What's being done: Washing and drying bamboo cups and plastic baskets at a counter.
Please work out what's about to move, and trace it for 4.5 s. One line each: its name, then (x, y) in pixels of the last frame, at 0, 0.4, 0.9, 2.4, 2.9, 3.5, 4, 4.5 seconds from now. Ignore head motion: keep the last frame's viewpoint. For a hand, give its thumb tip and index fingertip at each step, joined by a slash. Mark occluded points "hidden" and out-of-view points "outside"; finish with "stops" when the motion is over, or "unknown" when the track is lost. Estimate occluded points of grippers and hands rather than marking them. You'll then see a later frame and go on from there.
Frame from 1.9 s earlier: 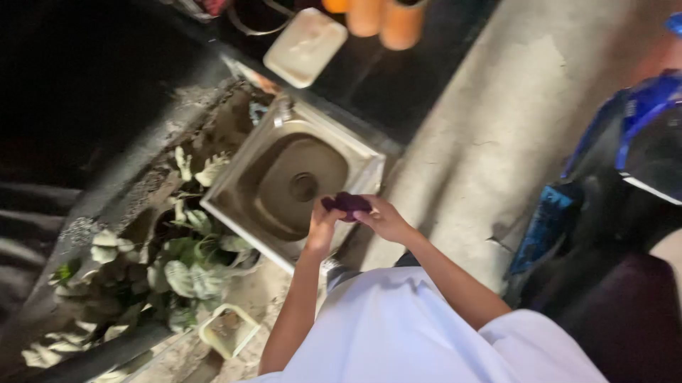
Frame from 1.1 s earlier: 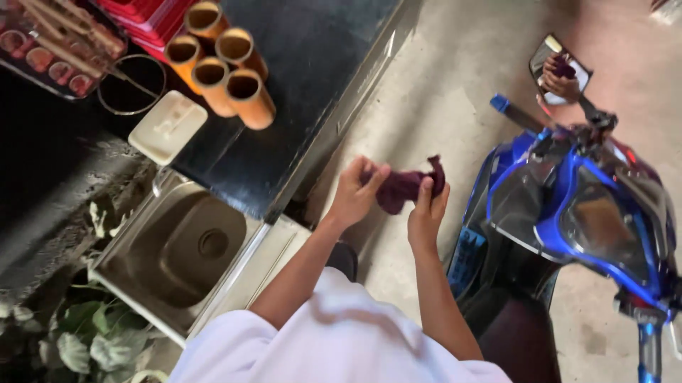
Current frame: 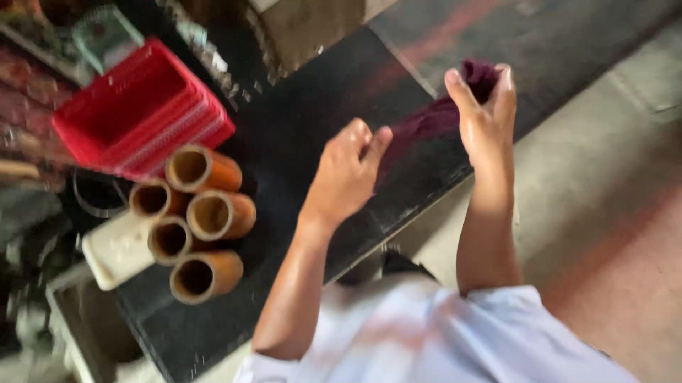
purple cloth: (428, 119) (368, 156) (390, 99) (436, 164) (484, 154) (380, 173) (278, 231) (351, 179)
left hand: (389, 130)/(363, 145) (345, 123)/(339, 137) (386, 135)/(372, 123) (425, 190)/(411, 194) (502, 201)/(479, 209) (354, 229)/(319, 248) (242, 289)/(207, 321) (351, 187)/(307, 213)
right hand: (453, 74)/(470, 75) (385, 106)/(399, 73) (403, 119)/(398, 75) (457, 145)/(444, 125) (459, 115)/(453, 84) (394, 240)/(353, 236) (290, 305)/(238, 296) (392, 219)/(352, 199)

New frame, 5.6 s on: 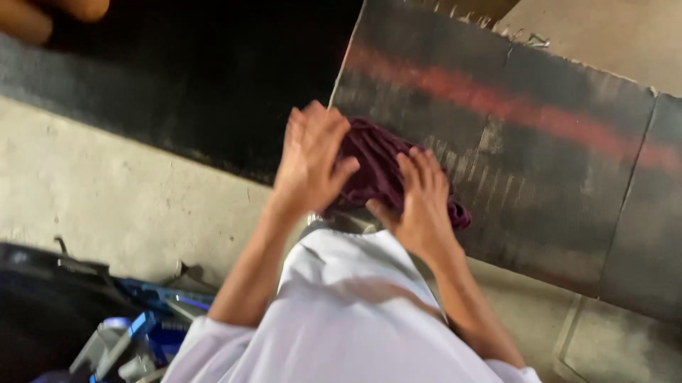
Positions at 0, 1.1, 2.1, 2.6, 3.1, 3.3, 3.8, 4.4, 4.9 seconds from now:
purple cloth: (378, 168) (411, 64) (583, 135) (537, 87) (657, 104) outside outside outside (583, 223)
left hand: (351, 159)/(339, 124) (410, 84)/(416, 40) (570, 153)/(574, 109) (532, 99)/(536, 55) (679, 130)/outside outside outside outside (507, 248)/(505, 225)
right hand: (376, 199)/(401, 156) (402, 103)/(419, 64) (554, 167)/(583, 119) (526, 118)/(546, 74) (675, 152)/outside outside outside outside (518, 252)/(522, 217)

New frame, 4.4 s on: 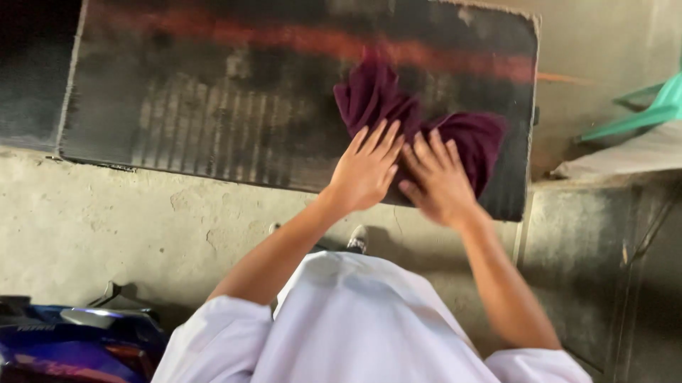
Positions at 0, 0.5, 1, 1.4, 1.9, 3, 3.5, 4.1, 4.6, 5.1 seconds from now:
purple cloth: (416, 122) (232, 158) (58, 121) outside outside outside outside outside outside outside
left hand: (394, 169)/(399, 137) (171, 195)/(175, 173) (33, 187)/(15, 164) outside outside outside outside outside outside outside
right hand: (402, 184)/(407, 145) (193, 199)/(176, 161) (39, 174)/(1, 137) outside outside outside outside outside outside outside

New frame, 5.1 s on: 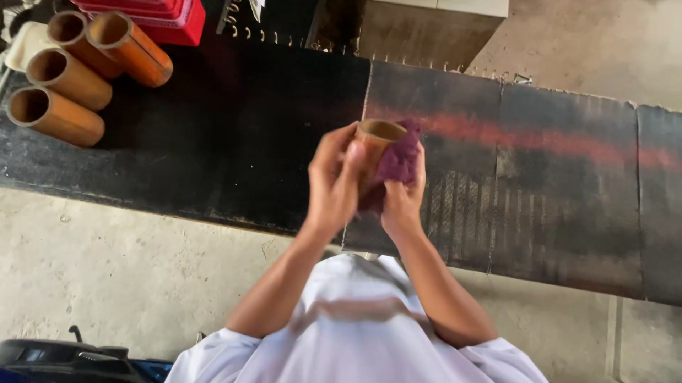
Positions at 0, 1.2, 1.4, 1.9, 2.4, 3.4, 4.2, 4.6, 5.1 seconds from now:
purple cloth: (396, 162) (443, 171) (446, 169) (437, 158) (509, 167) (272, 140) (142, 124) (183, 121) (271, 102)
orange bamboo cup: (375, 154) (401, 191) (414, 200) (417, 183) (383, 116) (396, 109) stops
tan bamboo cup: (56, 117) (56, 117) (56, 117) (56, 117) (56, 117) (56, 117) (91, 112) (163, 126) (230, 122)
left hand: (360, 146)/(357, 125) (413, 237)/(386, 157) (422, 239)/(404, 164) (428, 220)/(411, 150) (406, 133)/(366, 97) (110, 118)/(54, 124) (108, 123)/(34, 98) (183, 146)/(124, 99) (246, 155)/(218, 100)
right hand: (386, 166)/(402, 135) (453, 190)/(451, 163) (469, 206)/(452, 173) (416, 186)/(431, 166) (553, 185)/(525, 134) (299, 164)/(278, 110) (137, 131)/(140, 98) (154, 163)/(188, 97) (271, 100)/(266, 93)

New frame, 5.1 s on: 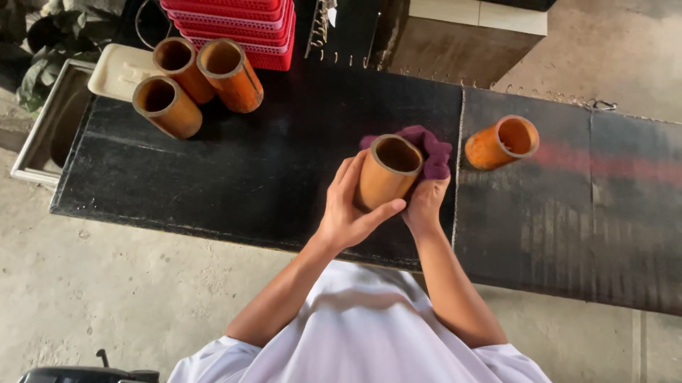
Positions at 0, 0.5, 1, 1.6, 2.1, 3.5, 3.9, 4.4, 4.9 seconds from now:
purple cloth: (424, 151) (428, 179) (464, 200) (511, 188) (484, 205) (374, 163) (314, 145) (326, 152) (424, 193)
tan bamboo cup: (387, 172) (397, 171) (423, 192) (458, 195) (449, 193) (469, 138) stops
tan bamboo cup: (167, 107) (167, 107) (167, 107) (167, 107) (167, 107) (167, 107) (206, 100) (223, 121) (372, 171)
left hand: (400, 205)/(370, 148) (395, 177)/(374, 151) (405, 167)/(429, 168) (502, 221)/(459, 176) (460, 211)/(448, 174) (250, 144)/(204, 139) (220, 115)/(150, 105) (236, 136)/(185, 120) (401, 205)/(363, 158)
right hand: (434, 152)/(409, 138) (422, 175)/(427, 149) (466, 181)/(445, 161) (506, 191)/(492, 173) (496, 193)/(490, 171) (411, 151)/(365, 124) (352, 136)/(299, 116) (362, 154)/(311, 121) (403, 205)/(406, 149)

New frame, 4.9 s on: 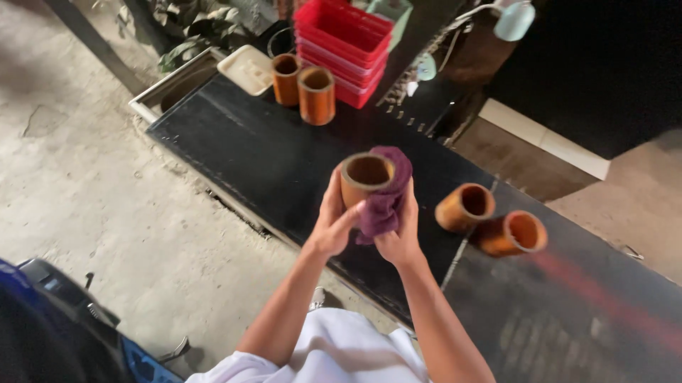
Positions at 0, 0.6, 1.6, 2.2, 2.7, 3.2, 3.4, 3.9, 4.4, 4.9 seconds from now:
purple cloth: (386, 200) (451, 254) (406, 233) (408, 211) (425, 235) (510, 283) (550, 302) (476, 268) (400, 196) (371, 165)
tan bamboo cup: (364, 183) (431, 235) (400, 197) (381, 188) (412, 204) (416, 214) (432, 225) (434, 220) stops
left hand: (366, 205)/(355, 161) (429, 252)/(413, 202) (372, 188)/(384, 174) (381, 228)/(398, 175) (406, 249)/(405, 174) (423, 241)/(413, 188) (436, 251)/(429, 199) (415, 226)/(388, 176) (339, 126)/(300, 101) (342, 103)/(299, 88)
right hand: (365, 201)/(385, 159) (440, 254)/(449, 207) (414, 208)/(420, 193) (410, 202)/(393, 190) (408, 222)/(421, 209) (562, 299)/(537, 251) (608, 342)/(580, 271) (526, 298)/(490, 225) (421, 201)/(404, 176) (385, 177)/(364, 162)

